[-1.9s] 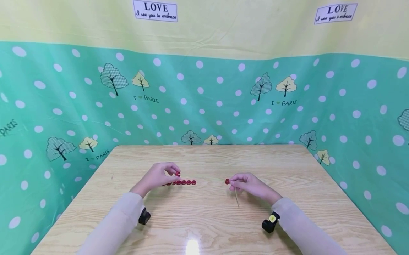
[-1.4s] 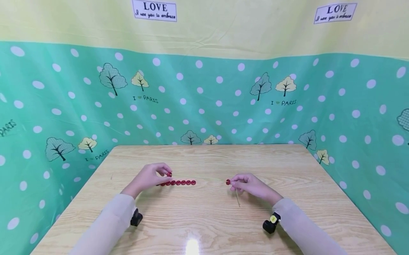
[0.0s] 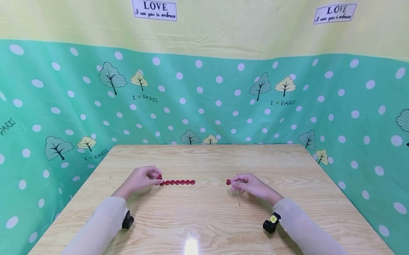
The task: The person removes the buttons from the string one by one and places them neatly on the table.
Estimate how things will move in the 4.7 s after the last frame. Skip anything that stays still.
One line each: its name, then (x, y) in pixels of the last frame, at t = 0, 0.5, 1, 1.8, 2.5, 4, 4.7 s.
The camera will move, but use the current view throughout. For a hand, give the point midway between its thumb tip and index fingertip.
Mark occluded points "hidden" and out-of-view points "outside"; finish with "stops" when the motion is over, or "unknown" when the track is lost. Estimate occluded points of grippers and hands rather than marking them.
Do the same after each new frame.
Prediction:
red button: (160, 176) (159, 178) (155, 178) (151, 182) (152, 183) hidden (152, 183)
thin green string: (208, 181) (216, 190) stops
left hand: (158, 180) (158, 180) (153, 181) (150, 185) (150, 186) (168, 181) (187, 190)

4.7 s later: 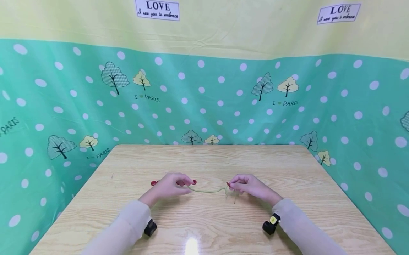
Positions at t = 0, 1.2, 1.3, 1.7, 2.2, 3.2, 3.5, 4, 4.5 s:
red button: (228, 184) (224, 185) (224, 185) (224, 184) (222, 183) (217, 179) (215, 178) (213, 176) (209, 175)
thin green string: (216, 191) (224, 193) (224, 193) (225, 193) (226, 191) (223, 188) (222, 186) (220, 183) (221, 177)
left hand: (189, 190) (221, 186) (222, 187) (225, 188) (223, 186) (218, 182) (216, 181) (213, 179) (209, 178)
right hand: (229, 187) (224, 188) (224, 187) (224, 187) (225, 188) (232, 186) (236, 184) (239, 182) (241, 181)

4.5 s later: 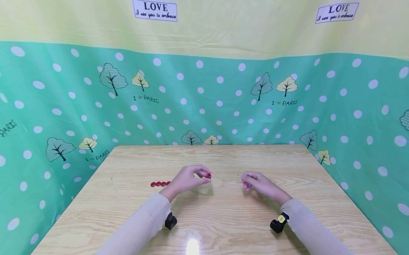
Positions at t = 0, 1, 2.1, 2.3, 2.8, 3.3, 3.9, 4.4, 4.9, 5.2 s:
red button: (208, 176) (197, 173) (186, 172) (183, 172) (180, 171) (176, 171) (173, 172) (172, 173) stops
left hand: (208, 179) (197, 176) (185, 175) (183, 175) (179, 174) (175, 174) (172, 175) (170, 176) stops
right hand: (241, 182) (244, 181) (246, 181) (246, 180) (246, 180) (247, 179) (250, 178) (252, 177) stops

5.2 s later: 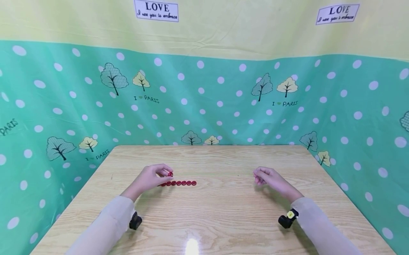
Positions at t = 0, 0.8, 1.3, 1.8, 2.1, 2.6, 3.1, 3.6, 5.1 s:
red button: (170, 174) (169, 174) (168, 174) (165, 173) (160, 172) (151, 175) (146, 180) (147, 183) (148, 184)
thin green string: (217, 175) (218, 175) (220, 175) (255, 181) (255, 181) (256, 182) (256, 182) (257, 182) (276, 180)
left hand: (168, 176) (167, 178) (166, 177) (163, 176) (158, 174) (149, 177) (145, 182) (146, 187) (146, 187)
right hand: (253, 176) (255, 175) (256, 175) (256, 174) (257, 174) (259, 174) (260, 174) (265, 173) (308, 184)

